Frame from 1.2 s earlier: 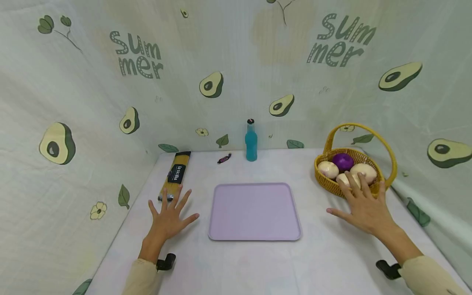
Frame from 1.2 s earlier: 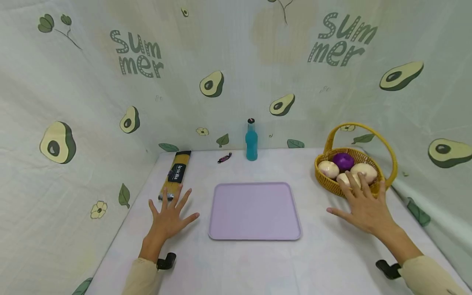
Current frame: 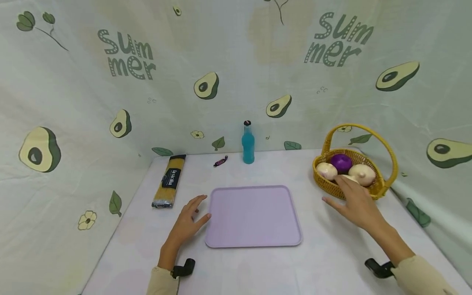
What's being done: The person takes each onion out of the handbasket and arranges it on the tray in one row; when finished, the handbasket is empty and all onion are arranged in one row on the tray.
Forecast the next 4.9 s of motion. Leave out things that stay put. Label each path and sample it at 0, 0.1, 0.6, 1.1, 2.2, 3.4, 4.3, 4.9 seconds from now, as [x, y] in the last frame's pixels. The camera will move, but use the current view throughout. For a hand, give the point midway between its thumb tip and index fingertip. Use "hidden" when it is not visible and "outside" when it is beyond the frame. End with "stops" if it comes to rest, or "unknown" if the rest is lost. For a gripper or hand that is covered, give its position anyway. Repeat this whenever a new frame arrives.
right hand: [333, 189] [334, 187] [335, 179] [336, 169] [332, 164] stops

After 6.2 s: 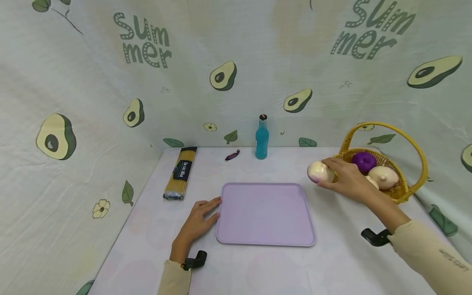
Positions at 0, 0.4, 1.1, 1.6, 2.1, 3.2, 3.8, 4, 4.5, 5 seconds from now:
white onion with purple tinge: [319, 172] [310, 174] [295, 177] [286, 178] [278, 180] [258, 182] [249, 183] [246, 183] [240, 183] [234, 183]
right hand: [323, 175] [314, 176] [300, 179] [290, 181] [282, 183] [260, 186] [251, 187] [248, 186] [241, 186] [235, 186]

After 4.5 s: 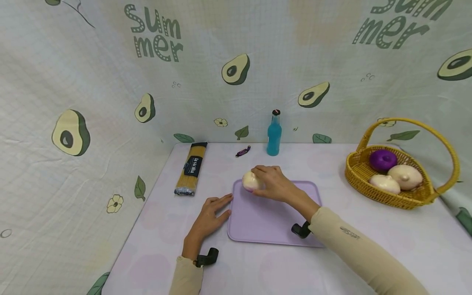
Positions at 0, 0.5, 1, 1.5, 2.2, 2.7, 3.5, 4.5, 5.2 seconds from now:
white onion with purple tinge: [252, 181] [246, 181] [241, 183] stops
right hand: [254, 184] [247, 184] [242, 185] [240, 186] [242, 184] [261, 180] [302, 177] [351, 173] [379, 173]

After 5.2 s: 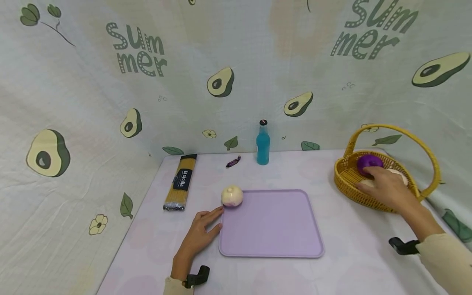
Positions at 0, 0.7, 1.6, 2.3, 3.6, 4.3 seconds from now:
white onion with purple tinge: [369, 186] [369, 186] [369, 186] [369, 185] [367, 179] [369, 177]
right hand: [366, 178] [372, 182] [373, 186] [371, 183] [373, 178] [374, 175]

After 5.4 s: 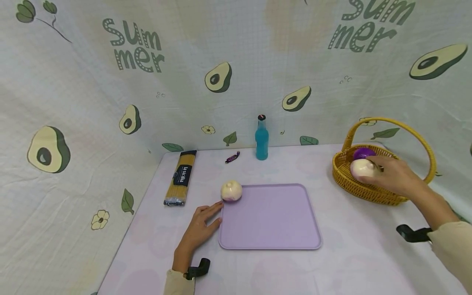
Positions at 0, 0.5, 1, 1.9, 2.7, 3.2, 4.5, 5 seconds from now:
white onion with purple tinge: [363, 170] [358, 170] [353, 171] [344, 174] [336, 176] [331, 178] [318, 181] [312, 181]
right hand: [369, 169] [364, 169] [357, 171] [347, 175] [340, 178] [334, 179] [320, 183] [314, 183]

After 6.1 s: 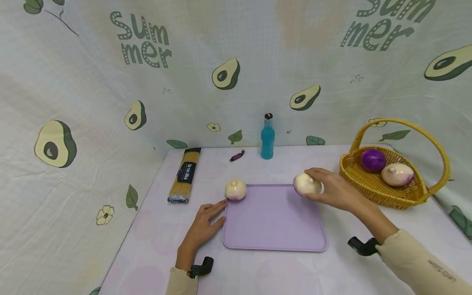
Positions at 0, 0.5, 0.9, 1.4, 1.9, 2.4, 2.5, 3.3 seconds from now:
white onion with purple tinge: [306, 184] [301, 186] [297, 186] [293, 187] [290, 188] [287, 188] [287, 188] [281, 188]
right hand: [308, 185] [303, 187] [298, 187] [295, 188] [292, 188] [289, 189] [288, 189] [282, 190]

